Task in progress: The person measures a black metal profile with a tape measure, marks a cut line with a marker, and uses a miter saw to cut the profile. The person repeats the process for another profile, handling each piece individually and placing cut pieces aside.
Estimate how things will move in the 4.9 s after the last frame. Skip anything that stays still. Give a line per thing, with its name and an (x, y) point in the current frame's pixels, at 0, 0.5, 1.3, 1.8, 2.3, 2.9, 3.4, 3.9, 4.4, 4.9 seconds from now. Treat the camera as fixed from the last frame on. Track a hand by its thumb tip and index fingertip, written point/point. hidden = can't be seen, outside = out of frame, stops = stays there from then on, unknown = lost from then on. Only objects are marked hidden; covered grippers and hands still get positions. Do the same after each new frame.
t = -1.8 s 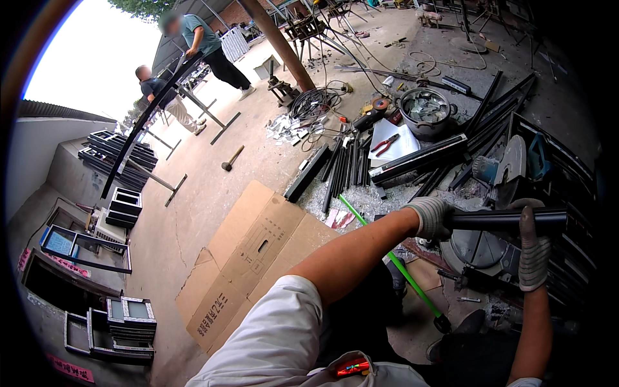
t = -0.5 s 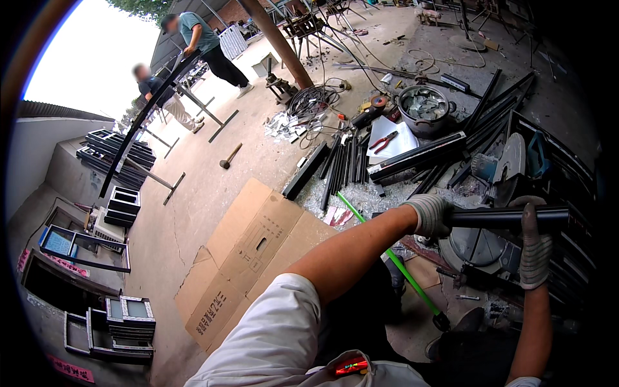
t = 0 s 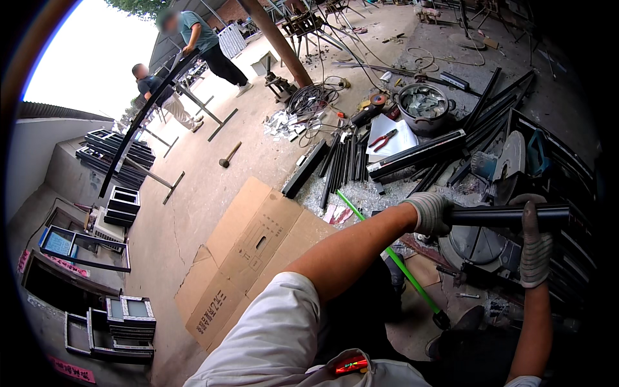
black metal profile: (494, 216) (495, 216) (496, 216) (495, 217) (495, 217) (496, 217) (494, 219) (508, 212) (524, 224) (519, 224)
left hand: (445, 231)/(445, 221) (445, 231)/(445, 221) (445, 233)/(446, 221) (446, 232)/(446, 220) (445, 233)/(445, 221) (447, 233)/(448, 222) (447, 233)/(456, 218) (458, 240)/(457, 216) (454, 241)/(451, 228) (446, 241)/(443, 230)
right hand: (529, 203)/(521, 204) (529, 203)/(520, 205) (529, 203)/(520, 205) (529, 204)/(520, 205) (529, 204)/(520, 205) (529, 204)/(520, 205) (498, 217)/(501, 200) (534, 191)/(526, 198) (552, 186)/(548, 201) (545, 176)/(540, 195)

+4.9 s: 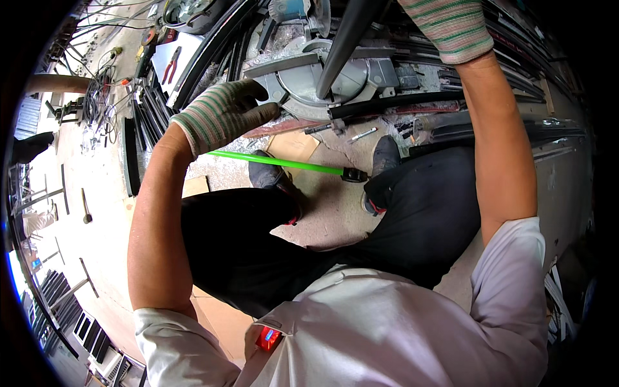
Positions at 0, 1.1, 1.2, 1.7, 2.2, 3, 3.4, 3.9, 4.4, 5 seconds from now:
black metal profile: (355, 21) (346, 27) (341, 29) (354, 27) (362, 30) (353, 32) (333, 34) (349, 30) outside outside

